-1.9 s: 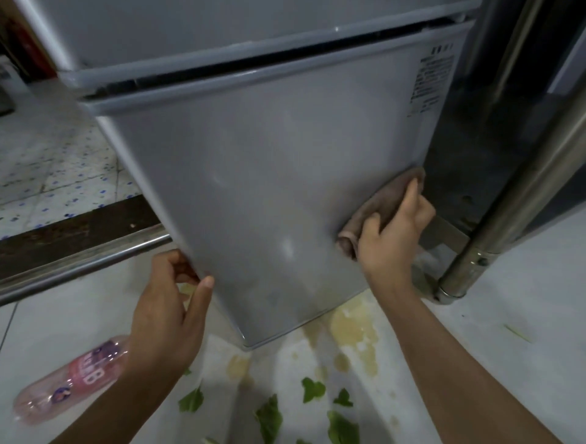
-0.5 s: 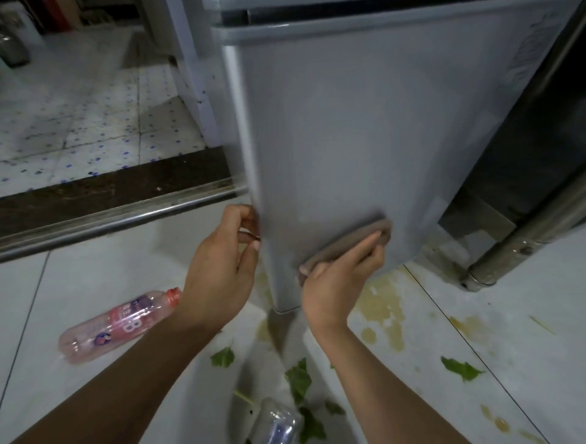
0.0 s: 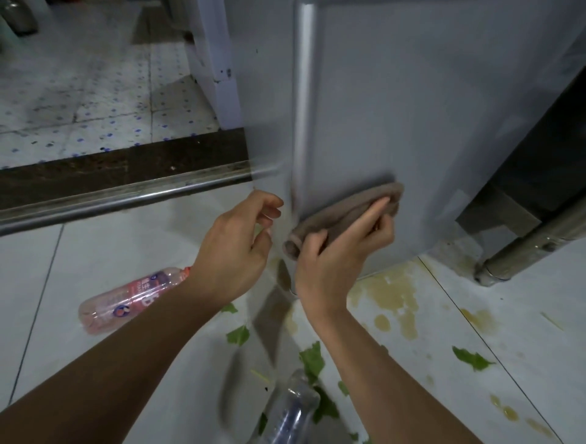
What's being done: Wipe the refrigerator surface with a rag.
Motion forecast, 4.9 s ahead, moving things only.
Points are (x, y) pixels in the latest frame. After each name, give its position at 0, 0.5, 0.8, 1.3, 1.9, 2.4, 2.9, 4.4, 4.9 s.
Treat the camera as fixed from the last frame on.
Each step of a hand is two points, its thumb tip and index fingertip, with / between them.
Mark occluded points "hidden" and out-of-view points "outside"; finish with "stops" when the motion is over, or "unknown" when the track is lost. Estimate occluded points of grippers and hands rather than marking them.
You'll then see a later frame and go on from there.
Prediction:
brown cleaning rag: (342, 216) (315, 230) (302, 284) (317, 279) (366, 272) (405, 258) (412, 263) (318, 296) (265, 319)
left hand: (269, 227)/(282, 205) (251, 243)/(261, 219) (255, 254)/(265, 228) (308, 250)/(293, 233) (311, 243)/(291, 227) (310, 247)/(293, 233) (310, 245)/(296, 231) (311, 245)/(296, 227) (271, 259)/(285, 235)
right hand: (326, 237)/(387, 206) (288, 228)/(360, 215) (287, 287)/(332, 273) (291, 284)/(332, 268) (372, 268)/(379, 259) (405, 265)/(432, 247) (421, 258)/(422, 248) (328, 296)/(324, 287) (276, 307)/(277, 305)

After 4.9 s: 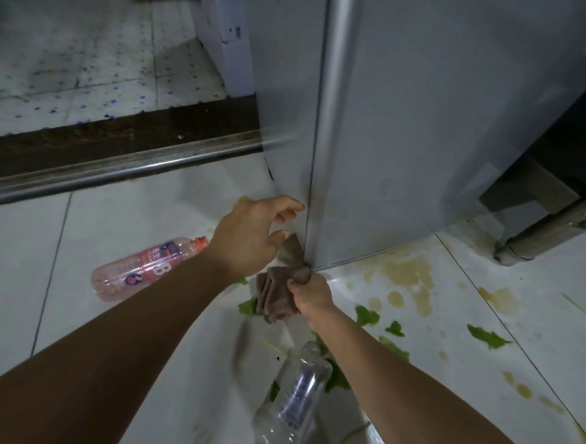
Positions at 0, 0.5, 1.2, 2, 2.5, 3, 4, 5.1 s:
brown cleaning rag: (277, 292) (281, 292) hidden hidden hidden hidden hidden outside
left hand: (287, 230)/(301, 205) (219, 252)/(223, 218) unknown
right hand: (288, 281)/(289, 279) (294, 281)/(285, 253) unknown

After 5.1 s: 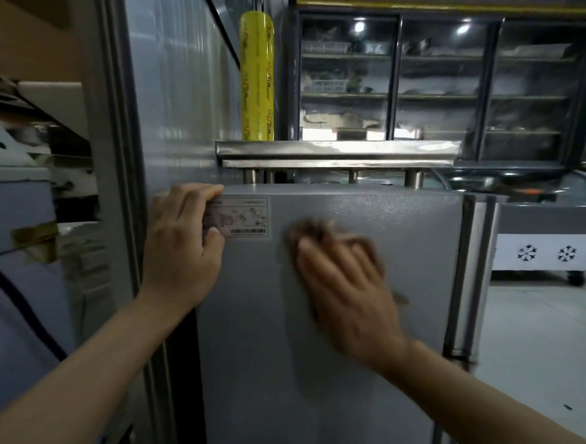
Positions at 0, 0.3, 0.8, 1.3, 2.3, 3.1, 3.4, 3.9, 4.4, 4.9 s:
brown cleaning rag: (331, 252) (316, 210) (265, 221) (224, 221) (299, 352) (416, 268) (430, 329) (433, 358) (381, 369) (332, 356)
left hand: (210, 226)/(214, 188) (186, 222)/(197, 180) (188, 247)/(184, 183) (170, 283)/(153, 228) (235, 322)/(194, 273) (261, 326)/(189, 283) (262, 328)/(189, 286) (257, 357)/(192, 315) (257, 366)/(191, 326) (244, 382)/(199, 343)
right hand: (314, 294)/(300, 248) (298, 247)/(286, 202) (254, 258)/(232, 214) (218, 259)/(189, 219) (301, 390)/(270, 362) (408, 297)/(401, 262) (411, 360)/(415, 320) (404, 386)/(422, 346) (374, 403)/(360, 369) (331, 390)/(311, 356)

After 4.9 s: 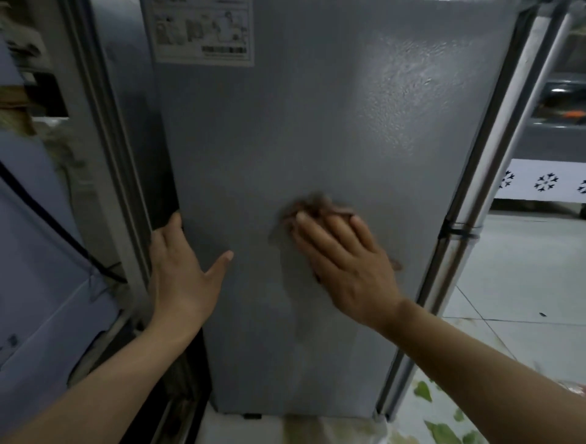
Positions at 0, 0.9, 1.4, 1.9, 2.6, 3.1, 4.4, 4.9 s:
brown cleaning rag: (322, 224) (238, 195) (199, 195) (241, 241) (322, 247) (376, 262) (361, 348) (301, 343)
left hand: (231, 247)/(183, 207) (191, 283)/(172, 233) (166, 296)/(150, 251) (182, 310)/(167, 264) (235, 284)/(198, 271) (233, 284)/(197, 269) (231, 320)/(200, 308) (222, 326)/(200, 311)
right hand: (319, 257)/(300, 222) (238, 224)/(219, 193) (201, 225)/(172, 194) (245, 265)/(217, 241) (322, 278)/(309, 252) (377, 281)/(365, 263) (363, 361)/(347, 356) (311, 358)/(283, 347)

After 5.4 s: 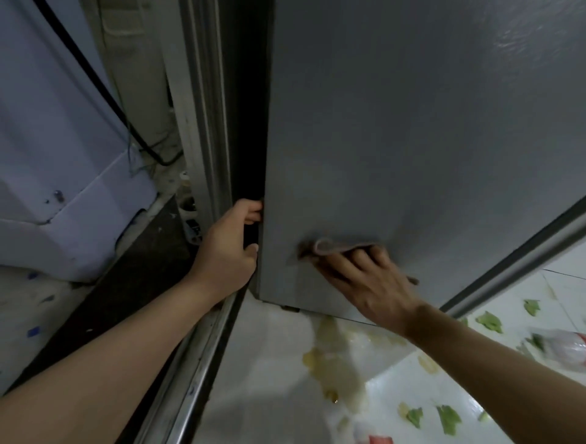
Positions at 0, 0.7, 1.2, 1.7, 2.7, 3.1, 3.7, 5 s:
brown cleaning rag: (337, 252) (285, 229) (291, 287) (341, 297) (437, 301) (465, 283) (447, 292) (311, 298)
left hand: (257, 242)/(267, 208) (227, 247)/(238, 215) (240, 265)/(248, 231) (280, 254)/(264, 231) (283, 254)/(261, 234) (276, 267)/(255, 255) (274, 267)/(253, 252) (249, 285)/(258, 263)
right hand: (352, 265)/(321, 251) (294, 245)/(269, 227) (302, 304)/(278, 290) (354, 318)/(329, 308) (439, 320)/(421, 304) (469, 296)/(456, 282) (446, 301)/(437, 287) (311, 309)/(294, 297)

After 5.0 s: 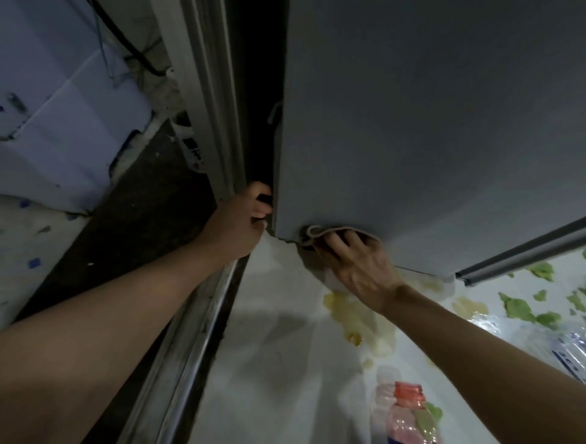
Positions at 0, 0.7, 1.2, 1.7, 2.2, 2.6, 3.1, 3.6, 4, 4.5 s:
brown cleaning rag: (337, 238) (292, 236) (374, 255) (493, 278) (504, 288) (463, 282) (479, 277) outside outside outside
left hand: (263, 220)/(273, 195) (254, 221)/(266, 191) (280, 220)/(278, 186) (315, 246)/(304, 211) (453, 248)/(468, 224) (460, 220)/(491, 200) (519, 181)/outside (506, 191)/outside unknown
right hand: (337, 251)/(316, 237) (286, 255)/(274, 253) (390, 283)/(364, 271) (494, 299)/(469, 271) (517, 291)/(531, 277) (465, 283)/(487, 268) (486, 284)/(494, 277) outside outside outside

